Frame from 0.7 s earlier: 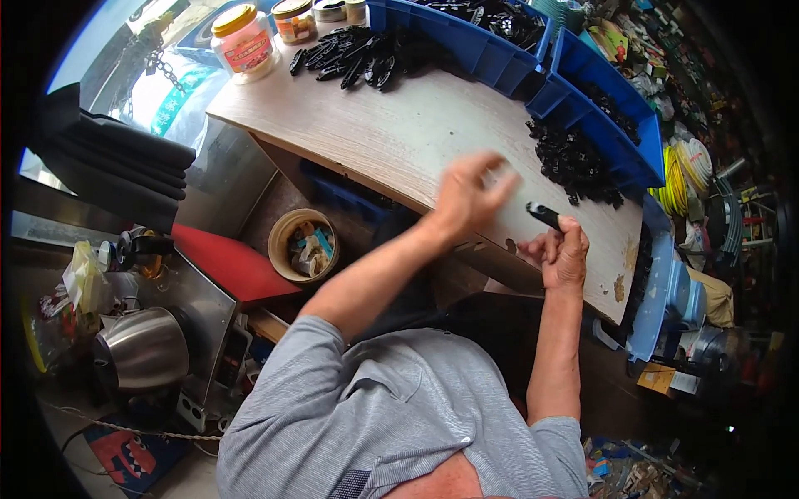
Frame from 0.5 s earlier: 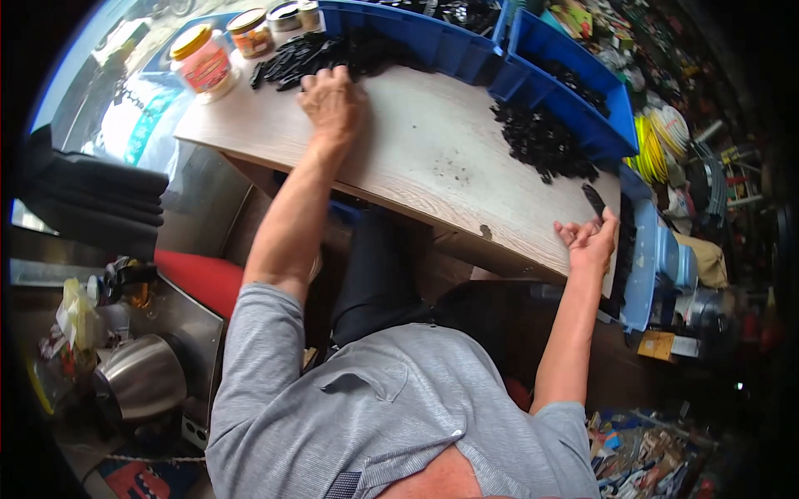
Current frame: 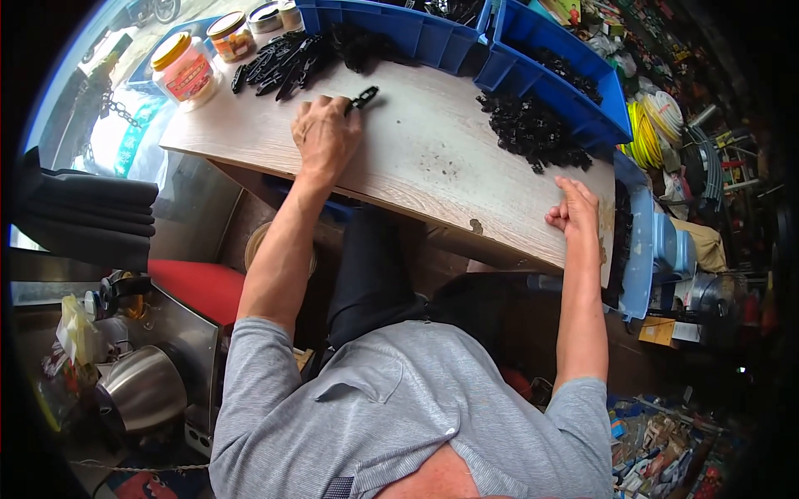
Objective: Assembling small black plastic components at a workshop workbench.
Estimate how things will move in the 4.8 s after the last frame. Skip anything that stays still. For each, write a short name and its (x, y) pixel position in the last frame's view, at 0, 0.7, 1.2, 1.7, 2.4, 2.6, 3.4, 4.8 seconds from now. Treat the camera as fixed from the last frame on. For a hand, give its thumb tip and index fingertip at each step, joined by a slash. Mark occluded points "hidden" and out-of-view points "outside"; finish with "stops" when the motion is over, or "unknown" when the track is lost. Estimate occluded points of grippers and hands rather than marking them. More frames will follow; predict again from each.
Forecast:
black plastic clip assembly: (360, 100) (383, 121) (383, 121) (383, 121) (479, 184) (479, 186) (490, 188) (485, 193)
left hand: (355, 111)/(344, 105) (443, 166)/(438, 154) (502, 179)/(503, 184) (470, 168)/(465, 157) (491, 193)/(490, 179) (497, 196)/(494, 186) (487, 177)/(483, 182) (487, 179)/(488, 185)
right hand: (560, 174)/(562, 180) (542, 173)/(545, 177) (505, 193)/(507, 187) (502, 190)/(506, 183) (512, 181)/(513, 175) (505, 185)/(507, 177) (500, 177)/(495, 188) (502, 185)/(506, 179)

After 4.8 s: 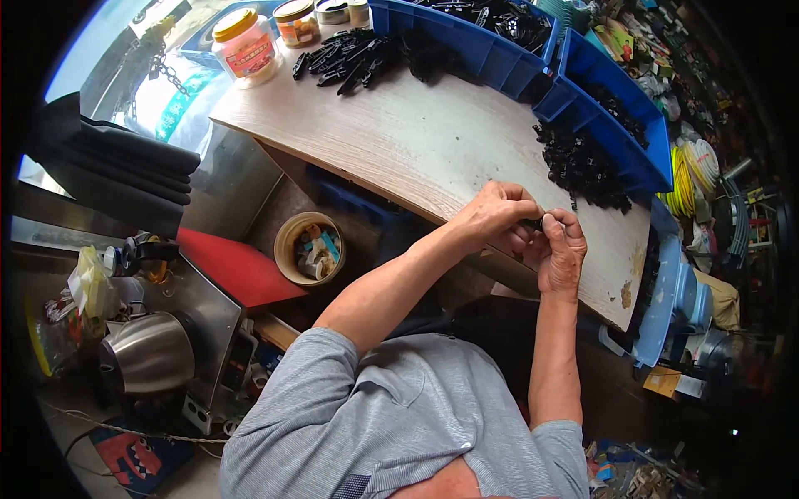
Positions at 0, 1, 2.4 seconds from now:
black plastic clip assembly: (533, 223) (535, 219) (331, 339)
left hand: (536, 210)/(535, 215) (530, 210)/(529, 211) (335, 344)/(330, 342)
right hand: (548, 217)/(553, 212) (541, 217)/(535, 233) (625, 208)/(620, 229)

